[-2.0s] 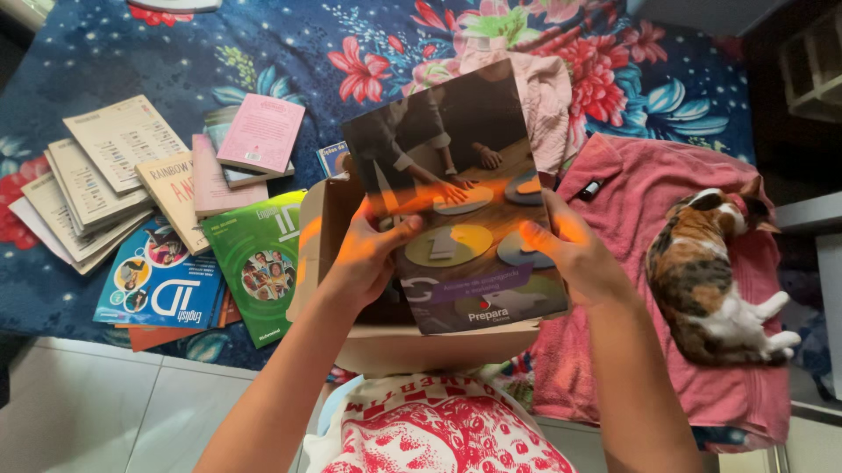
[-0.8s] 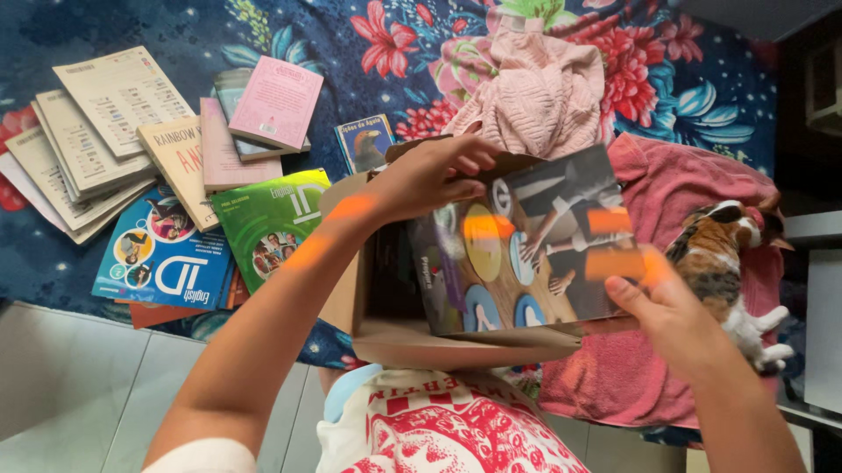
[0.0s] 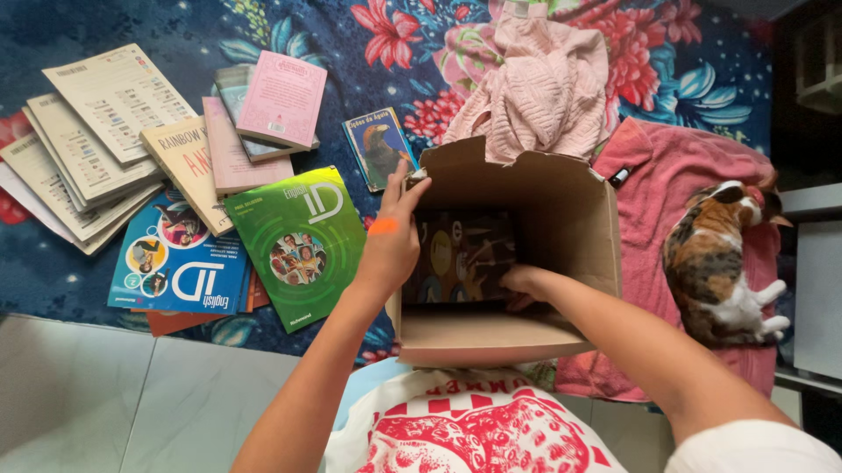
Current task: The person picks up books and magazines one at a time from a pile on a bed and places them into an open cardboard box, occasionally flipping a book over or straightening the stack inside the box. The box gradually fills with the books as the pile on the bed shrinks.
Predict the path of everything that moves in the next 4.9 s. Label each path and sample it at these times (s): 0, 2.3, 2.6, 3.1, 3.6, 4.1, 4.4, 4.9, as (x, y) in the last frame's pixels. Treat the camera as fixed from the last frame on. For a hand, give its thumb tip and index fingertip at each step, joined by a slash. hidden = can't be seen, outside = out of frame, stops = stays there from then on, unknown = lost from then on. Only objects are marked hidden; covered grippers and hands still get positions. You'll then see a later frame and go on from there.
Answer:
dark Prepara book with colored circles: (460, 259) hidden hidden hidden hidden hidden (491, 266) hidden
Prepara book with women on the cover: (120, 101) (87, 89) (93, 88) (56, 56) (176, 73) (568, 195) (622, 236) (530, 238)
left hand: (405, 218)/(426, 179) (119, 131)/(105, 129) (138, 124)/(131, 128) (99, 110)/(99, 111) (175, 173)/(197, 146) (435, 246)/(451, 209) (438, 173)/(492, 179) (420, 206)/(425, 186)

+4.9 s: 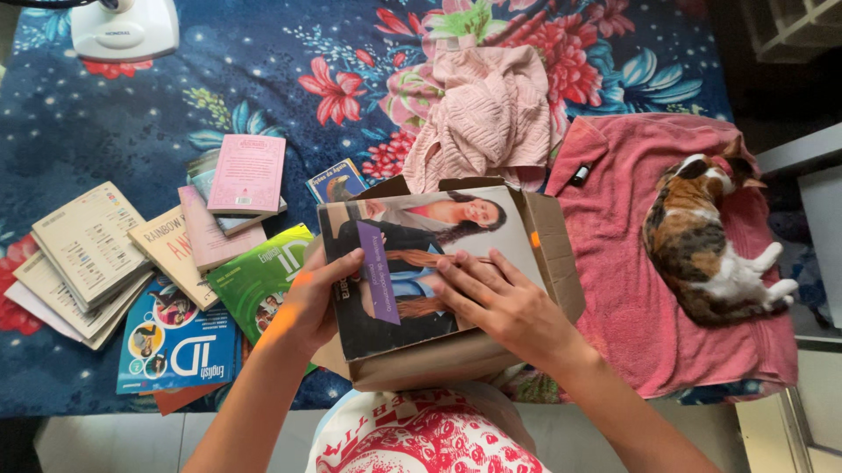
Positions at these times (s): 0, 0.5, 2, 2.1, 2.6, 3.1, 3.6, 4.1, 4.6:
Prepara book with women on the cover: (432, 269) (413, 271) (435, 278) stops
left hand: (357, 252)/(364, 232) (335, 255)/(345, 237) (368, 310)/(375, 274) (367, 310)/(375, 274) (372, 317)/(380, 281) (375, 319)/(383, 283) (374, 317)/(378, 281) (353, 324)/(349, 281) (141, 295)/(141, 283)
right hand: (469, 313)/(434, 279) (469, 298)/(443, 266) (460, 282)/(442, 265) (455, 285)/(434, 267) (439, 312)/(423, 283) (442, 312)/(421, 287) (422, 305)/(426, 294) (358, 375)/(376, 307) (396, 360)/(410, 308)

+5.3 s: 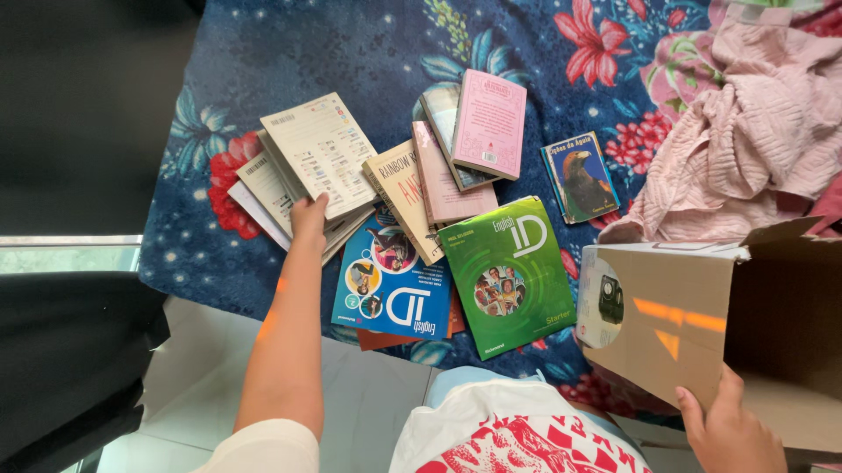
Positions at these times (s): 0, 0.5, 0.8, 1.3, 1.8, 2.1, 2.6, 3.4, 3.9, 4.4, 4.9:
Windows 10 course book: (322, 155) (321, 138) (307, 129) outside outside outside outside (660, 265) (641, 286) (634, 285) (633, 285)
left hand: (330, 180)/(325, 179) (331, 171)/(316, 166) (315, 204)/(294, 193) (675, 327)/(655, 291) outside/(829, 288) outside/(826, 286) (776, 322)/(765, 283) (698, 416)/(655, 391) (697, 414)/(669, 403) (696, 415)/(672, 407) (701, 413)/(678, 406)
right hand: (683, 395)/(723, 365) (671, 390)/(711, 362) (685, 383)/(716, 350) outside outside outside outside (694, 290)/(672, 272) (653, 324)/(623, 309) (644, 317)/(619, 295) (636, 334)/(616, 283)

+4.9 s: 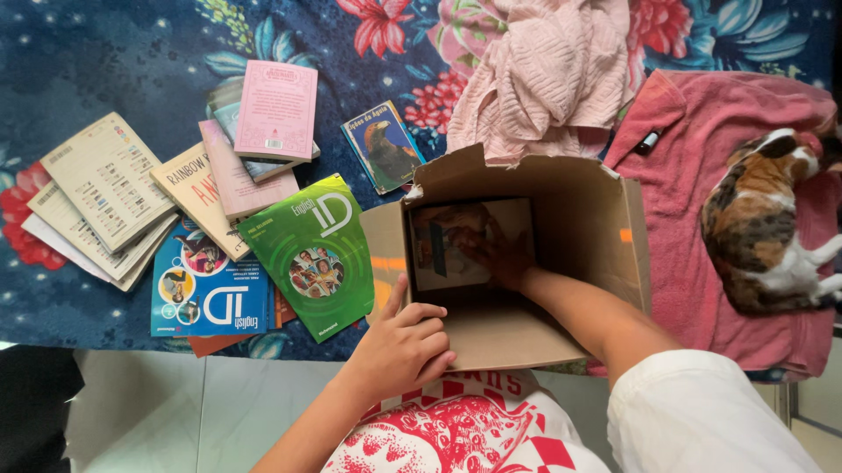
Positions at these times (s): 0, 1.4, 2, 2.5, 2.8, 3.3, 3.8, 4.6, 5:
Windows 10 course book: (470, 243) hidden hidden hidden hidden (448, 267) stops
Word 2013 course book: (109, 180) (99, 183) (118, 178) (54, 189) (53, 195) (318, 270) (489, 278) (521, 365) (543, 317)
Prepara book with man in a suit: hidden hidden hidden (128, 265) (165, 266) (239, 268) (331, 269) (279, 273) (275, 277)
left hand: (451, 353)/(432, 350) (122, 223)/(108, 220) (138, 200)/(140, 205) (86, 224)/(73, 216) (83, 278)/(86, 245) (250, 321)/(313, 285) (324, 324)/(343, 290) (273, 291)/(277, 274) (268, 291)/(269, 273)
right hand: (486, 290)/(455, 244) (511, 355)/(526, 302) (524, 347)/(541, 300) (511, 302)/(513, 255) (330, 289)/(338, 224) (374, 304)/(388, 253) (556, 327)/(545, 288) (550, 412)/(555, 419) (565, 379)/(554, 368)

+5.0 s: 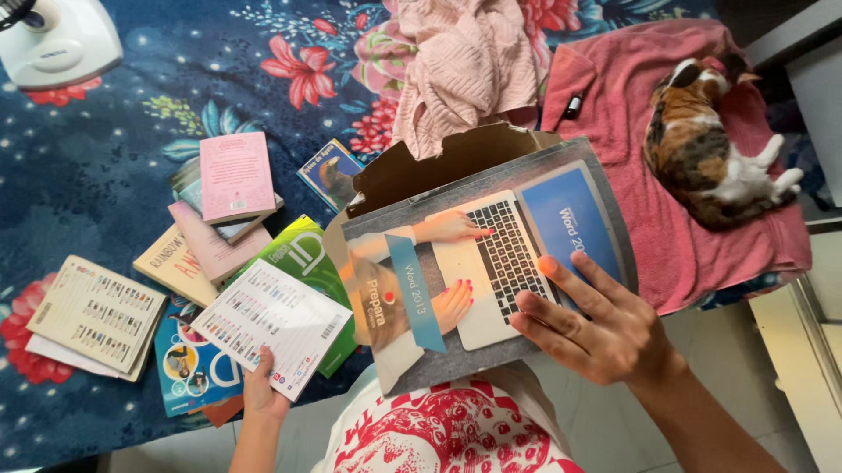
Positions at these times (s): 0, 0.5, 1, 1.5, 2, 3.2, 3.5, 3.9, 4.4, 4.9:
Word 2013 course book: (487, 263) (526, 234) (456, 238) (449, 251) (445, 248) hidden hidden hidden hidden hidden
Prepara book with man in a suit: (271, 327) (258, 331) (255, 356) (250, 370) (241, 369) (321, 221) (399, 225) (524, 208) (489, 255) (472, 265)
left hand: (267, 341)/(265, 326) (258, 347)/(250, 332) (259, 374)/(255, 358) (254, 390)/(253, 373) (247, 397)/(239, 381) (322, 311)/(327, 277) (377, 294)/(379, 261) (523, 342)/(520, 257) (428, 248)/(411, 200) (424, 233)/(429, 218)
right hand: (534, 319)/(517, 309) (541, 273)/(505, 252) (466, 249)/(442, 239) (472, 260)/(448, 251) (474, 257)/(443, 242) (442, 247)/(404, 212) (467, 237)/(460, 196) (529, 274)/(489, 239) (533, 290)/(525, 263) (530, 308)/(542, 239)

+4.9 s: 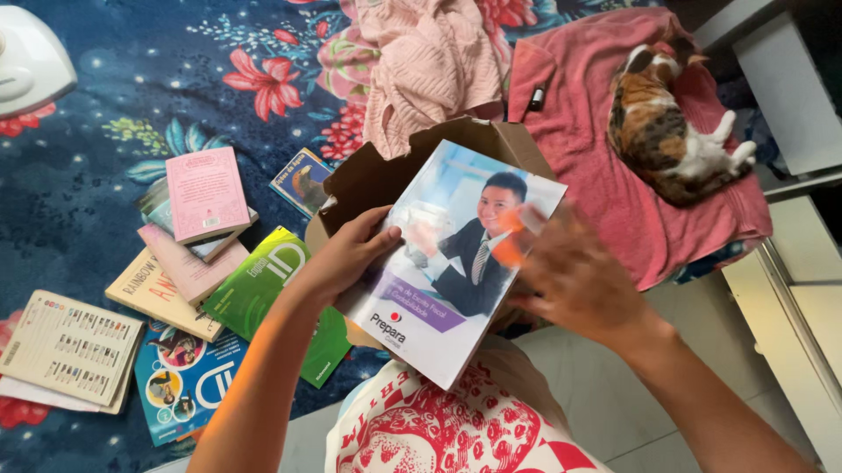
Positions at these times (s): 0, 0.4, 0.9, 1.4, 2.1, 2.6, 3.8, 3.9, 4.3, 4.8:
Prepara book with man in a suit: (450, 260) (436, 269) (421, 225) (425, 244) (415, 246) stops
left hand: (400, 232)/(404, 218) (353, 214)/(364, 195) (356, 255)/(352, 214) (346, 262)/(350, 216) (343, 267)/(350, 223) (342, 272)/(350, 229) (317, 270)/(327, 229) (321, 268)/(329, 228) (334, 258)/(342, 218) (346, 244)/(347, 208)
right hand: (508, 296)/(511, 226) (485, 255)/(443, 240) (474, 235)/(445, 216) (433, 244)/(411, 233) (418, 254)/(401, 231) (418, 250)/(396, 229) (446, 328)/(450, 306) (446, 327)/(456, 308) (449, 322)/(460, 296) (444, 255)/(439, 232)

